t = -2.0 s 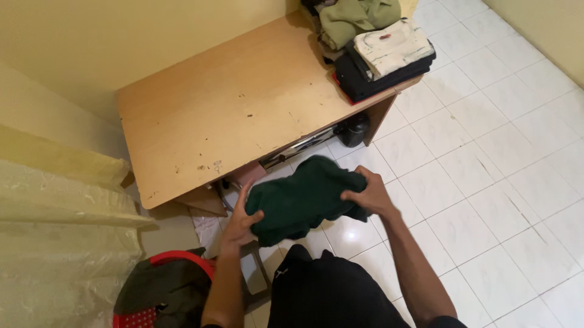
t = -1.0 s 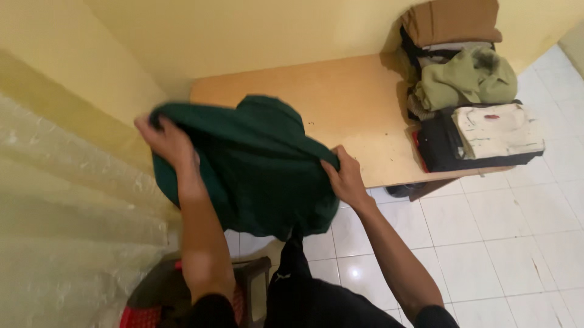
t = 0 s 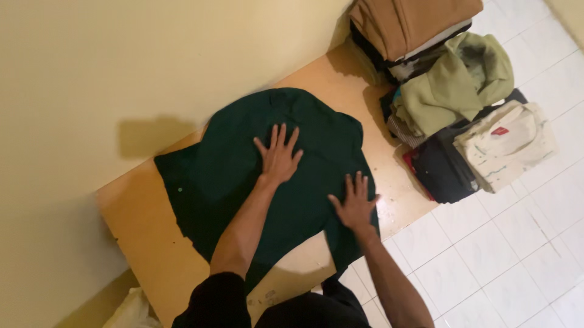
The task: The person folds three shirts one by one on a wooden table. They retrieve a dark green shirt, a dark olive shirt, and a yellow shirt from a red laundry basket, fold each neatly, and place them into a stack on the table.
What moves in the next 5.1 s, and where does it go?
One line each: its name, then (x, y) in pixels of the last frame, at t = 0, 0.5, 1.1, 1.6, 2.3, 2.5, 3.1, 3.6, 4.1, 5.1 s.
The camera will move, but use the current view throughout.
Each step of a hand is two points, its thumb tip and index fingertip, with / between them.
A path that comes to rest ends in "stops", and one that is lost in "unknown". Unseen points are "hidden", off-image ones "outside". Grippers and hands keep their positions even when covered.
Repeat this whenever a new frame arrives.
dark green collared shirt: (274, 187) (279, 194) (280, 198) (278, 202) (300, 218) (308, 224) (308, 232) (296, 211) (288, 202) (288, 202)
left hand: (299, 151)/(294, 129) (241, 217)/(225, 199) (160, 180)/(155, 179) (289, 267)/(270, 246) (369, 310)/(342, 287) (397, 304)/(373, 274) (343, 313)/(328, 289) (297, 271)/(278, 237) (235, 224)/(227, 236) (252, 204)/(243, 193)
right hand: (331, 197)/(349, 178) (325, 219)/(332, 196) (331, 223)/(337, 199) (373, 217)/(385, 206) (394, 267)/(389, 254) (399, 259)/(398, 242) (393, 240)/(382, 223) (371, 225)/(371, 209) (369, 205)/(373, 200) (372, 206)/(377, 202)

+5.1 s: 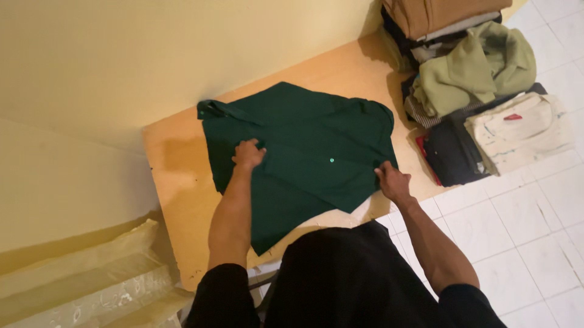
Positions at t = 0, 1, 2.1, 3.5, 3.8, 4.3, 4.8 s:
dark green collared shirt: (297, 155) (301, 152) (289, 153) (304, 154) (308, 160) (306, 166) (307, 153)
left hand: (264, 151)/(257, 141) (315, 54)/(316, 48) (276, 189)/(274, 188) (300, 210)/(298, 190) (298, 217)/(296, 199) (233, 128)/(210, 110) (214, 75)/(214, 72)
right hand: (375, 170)/(381, 167) (384, 169)/(388, 172) (375, 157)/(375, 152) (336, 202)/(342, 170) (339, 203)/(346, 178) (333, 136)/(334, 142) (350, 103)/(341, 107)

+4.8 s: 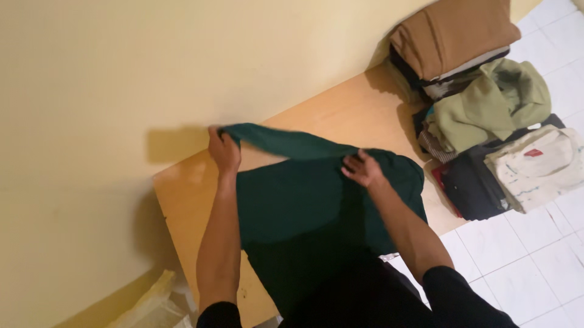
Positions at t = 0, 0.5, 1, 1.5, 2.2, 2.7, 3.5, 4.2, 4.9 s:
left hand: (224, 133)/(224, 129) (310, 129)/(305, 124) (392, 201)/(392, 192) (394, 224)/(382, 206) (352, 199)/(346, 193) (277, 191)/(280, 189) (333, 191)/(340, 186) (249, 190)/(240, 185) (245, 181)/(245, 173)
right hand: (361, 149)/(351, 152) (333, 146)/(326, 135) (362, 125)/(354, 132) (387, 212)/(396, 209) (388, 179)/(375, 156) (357, 171)/(344, 151) (366, 150)/(352, 146) (354, 138)/(353, 132) (358, 134)/(352, 126)

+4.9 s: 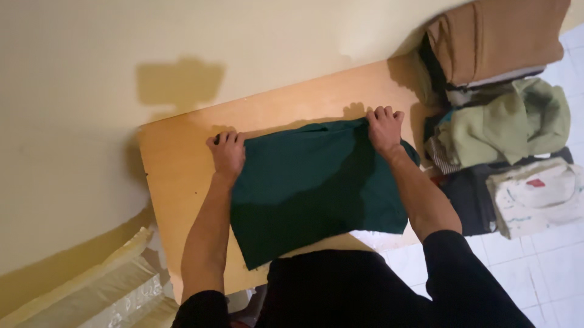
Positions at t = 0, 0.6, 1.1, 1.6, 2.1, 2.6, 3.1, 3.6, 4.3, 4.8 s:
dark green collared shirt: (315, 187) (308, 191) (311, 193) (319, 205) (323, 206) (322, 187) (323, 184) (327, 182) (340, 222) (332, 224)
left hand: (240, 147)/(242, 139) (233, 191)/(230, 174) (277, 267)/(270, 248) (244, 269)/(250, 256) (238, 247)/(242, 241) (237, 198)/(227, 194) (285, 221)/(288, 202) (305, 247)/(295, 225) (276, 306)/(287, 276) (265, 300)/(285, 284)
right hand: (372, 126)/(368, 115) (374, 165)/(374, 146) (385, 244)/(396, 226) (411, 247)/(409, 242) (416, 220)/(418, 220) (405, 190)/(418, 183) (359, 213)/(374, 197) (366, 186)/(375, 166) (361, 289)/(340, 274) (331, 298)/(324, 279)

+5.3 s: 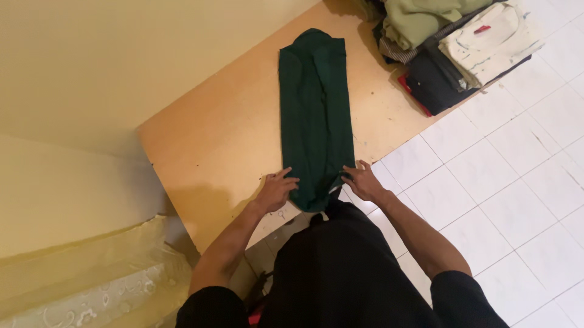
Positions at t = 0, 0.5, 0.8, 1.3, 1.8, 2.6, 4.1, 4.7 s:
dark green collared shirt: (316, 118) (314, 90) (312, 85) (314, 83) (313, 92) (311, 115) (321, 97) (324, 110)
left hand: (286, 193)/(297, 190) (281, 109)/(281, 106) (280, 100)/(275, 97) (278, 98)/(271, 96) (285, 148)/(290, 138) (277, 96)/(275, 92) (282, 117)/(280, 106) (304, 106)/(297, 90)
right hand: (344, 181)/(344, 173) (351, 105)/(352, 106) (349, 89)/(357, 95) (349, 89)/(359, 83) (341, 143)/(336, 133) (342, 99)/(344, 98) (339, 139)/(339, 126) (327, 150)/(333, 138)

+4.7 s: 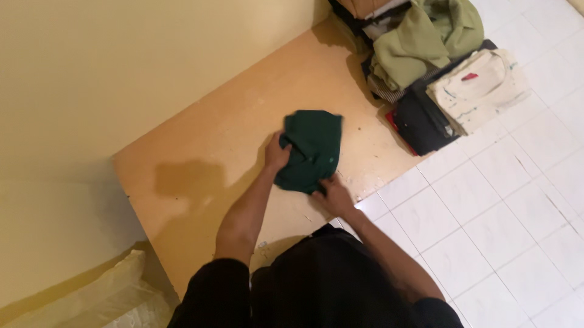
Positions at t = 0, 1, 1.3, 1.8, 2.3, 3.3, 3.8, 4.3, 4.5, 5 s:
dark green collared shirt: (311, 150) (304, 160) (306, 156) (303, 161) (303, 164) (303, 159) stops
left hand: (291, 145)/(284, 129) (270, 146)/(266, 142) (266, 136)/(256, 134) (277, 189)/(267, 186) (264, 182)/(261, 183) (267, 167)/(258, 166) (263, 177)/(254, 178) (271, 186)/(265, 183) (267, 190)/(256, 189) (266, 189)/(250, 189)
right hand: (314, 194)/(321, 180) (339, 142)/(344, 145) (341, 136)/(345, 142) (333, 177)/(343, 178) (337, 177)/(343, 182) (340, 161)/(344, 164) (340, 166)/(347, 173) (337, 190)/(342, 189) (338, 190)/(344, 192) (337, 188)/(343, 187)

